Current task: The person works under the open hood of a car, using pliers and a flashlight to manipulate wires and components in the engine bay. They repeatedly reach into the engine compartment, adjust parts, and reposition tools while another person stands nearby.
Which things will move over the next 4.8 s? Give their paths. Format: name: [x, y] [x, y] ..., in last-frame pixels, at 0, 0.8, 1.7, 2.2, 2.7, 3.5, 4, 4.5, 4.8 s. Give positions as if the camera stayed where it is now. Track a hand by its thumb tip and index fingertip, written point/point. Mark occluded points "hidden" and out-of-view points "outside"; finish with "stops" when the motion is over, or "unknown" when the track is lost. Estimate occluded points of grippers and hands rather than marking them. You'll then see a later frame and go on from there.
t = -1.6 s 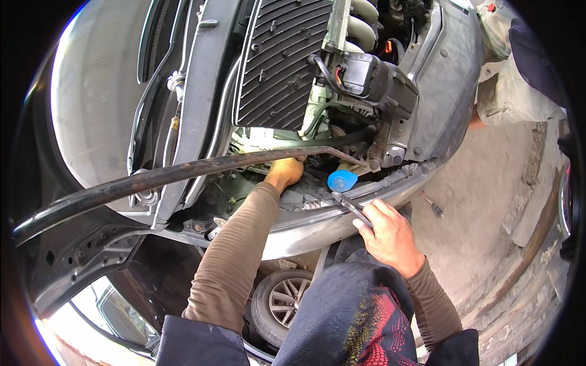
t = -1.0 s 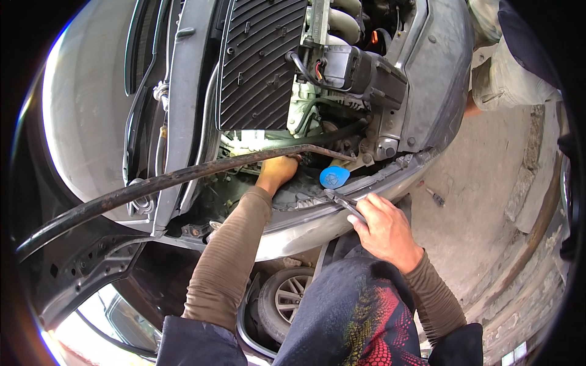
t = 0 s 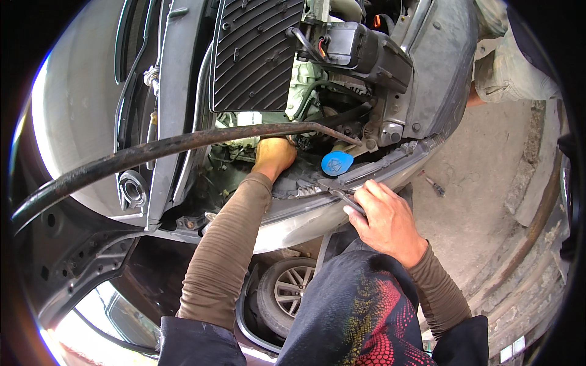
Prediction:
bare metal pliers: [334, 182] [356, 195] hidden hidden [153, 183] [156, 113] [151, 131] stops
left hand: [294, 138]/[287, 134] [295, 148]/[289, 140] [293, 140]/[292, 139] [284, 158]/[279, 146] [155, 188]/[158, 185] [156, 122]/[153, 114] [146, 169]/[141, 163] [234, 206]/[228, 197] [236, 201]/[229, 192]

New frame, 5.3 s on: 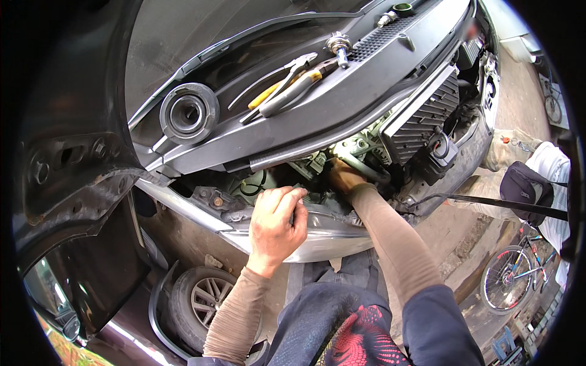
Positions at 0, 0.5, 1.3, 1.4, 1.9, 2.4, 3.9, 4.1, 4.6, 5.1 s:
connector with thin colored wires: hidden [332, 177] hidden hidden hidden hidden [337, 180] [340, 186] [335, 182] [338, 181]
left hand: [298, 202]/[303, 193] [323, 192]/[329, 181] [333, 180]/[327, 182] [331, 181]/[326, 182] [334, 186]/[323, 183] [331, 189]/[327, 180] [330, 167]/[332, 164] [327, 167]/[330, 163] [323, 161]/[324, 165] [325, 163]/[324, 168]
right hand: [328, 164]/[333, 159] [333, 181]/[339, 180] [337, 176]/[336, 166] [334, 177]/[332, 166] [325, 164]/[325, 165] [326, 163]/[326, 157] [349, 205]/[350, 181] [360, 203]/[360, 192] [355, 196]/[355, 191] [358, 194]/[359, 189]

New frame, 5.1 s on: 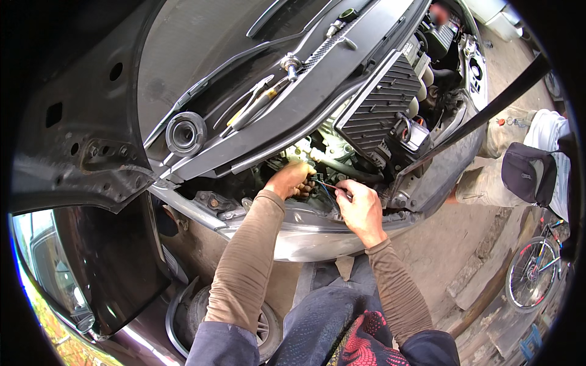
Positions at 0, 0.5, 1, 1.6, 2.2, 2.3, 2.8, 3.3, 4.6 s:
connector with thin colored wires: [324, 184] [324, 181] [331, 177] [326, 172] [319, 172] [317, 172] [320, 172] [326, 175] [330, 177]
left hand: [314, 170]/[314, 174] [316, 170]/[317, 177] [314, 168]/[316, 175] [318, 180]/[317, 169] [302, 171]/[301, 170] [303, 163]/[299, 161] [302, 163]/[300, 163] [309, 166]/[306, 169] [311, 178]/[310, 176]
right hand: [339, 191]/[341, 188] [337, 194]/[338, 186] [345, 203]/[352, 191] [335, 187]/[331, 181] [329, 188]/[325, 179] [326, 192]/[317, 184] [327, 185]/[326, 186] [334, 186]/[333, 186] [329, 185]/[327, 176]

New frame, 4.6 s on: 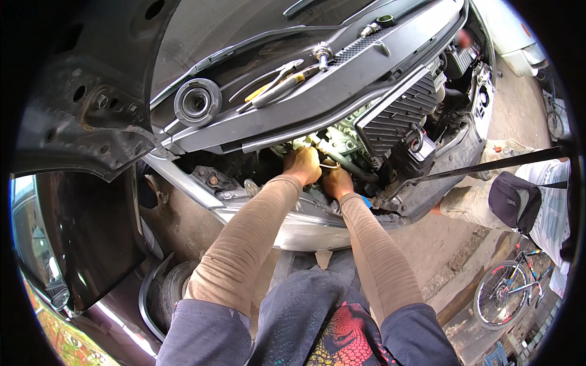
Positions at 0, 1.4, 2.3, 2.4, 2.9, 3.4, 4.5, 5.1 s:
connector with thin colored wires: [328, 167] [325, 172] [326, 171] [328, 160] [331, 165] [331, 176] stops

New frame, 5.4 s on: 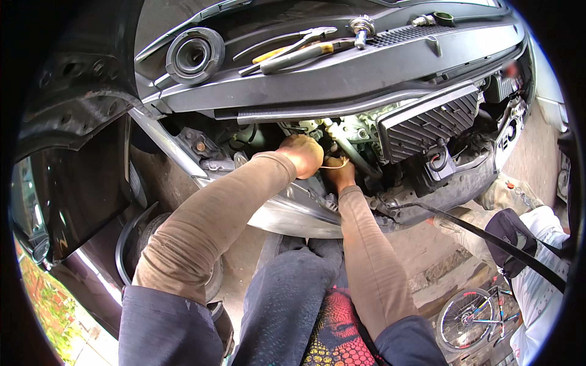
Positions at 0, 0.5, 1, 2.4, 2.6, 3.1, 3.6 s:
connector with thin colored wires: [333, 167] [333, 169] [327, 170] [323, 174] [324, 172] [320, 178] [326, 171]
left hand: [300, 164]/[303, 162] [314, 157]/[315, 154] [308, 158]/[310, 156] [308, 157]/[315, 155] [307, 158]/[314, 154] stops
right hand: [328, 157]/[331, 148] [327, 155]/[332, 147] [329, 155]/[325, 153] [323, 158]/[324, 155] [326, 154]/[326, 151] [322, 164]/[322, 157] [361, 174]/[358, 165]

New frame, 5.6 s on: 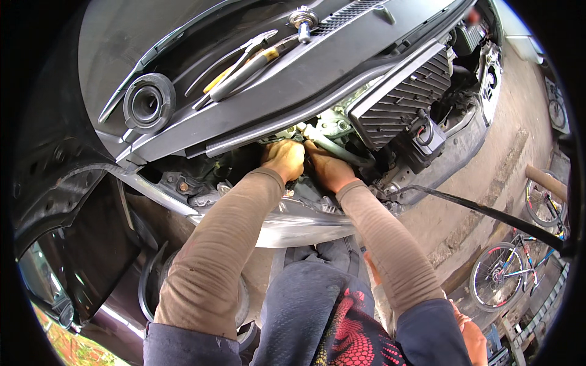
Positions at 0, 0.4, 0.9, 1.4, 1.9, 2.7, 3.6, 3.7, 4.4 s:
right hand: [320, 157]/[317, 142] [309, 154]/[307, 148] [314, 161]/[312, 160] [315, 157]/[318, 151] [316, 159]/[310, 150] [312, 153]/[307, 155] [314, 162]/[311, 158] [314, 162]/[312, 159] [318, 159]/[311, 141]

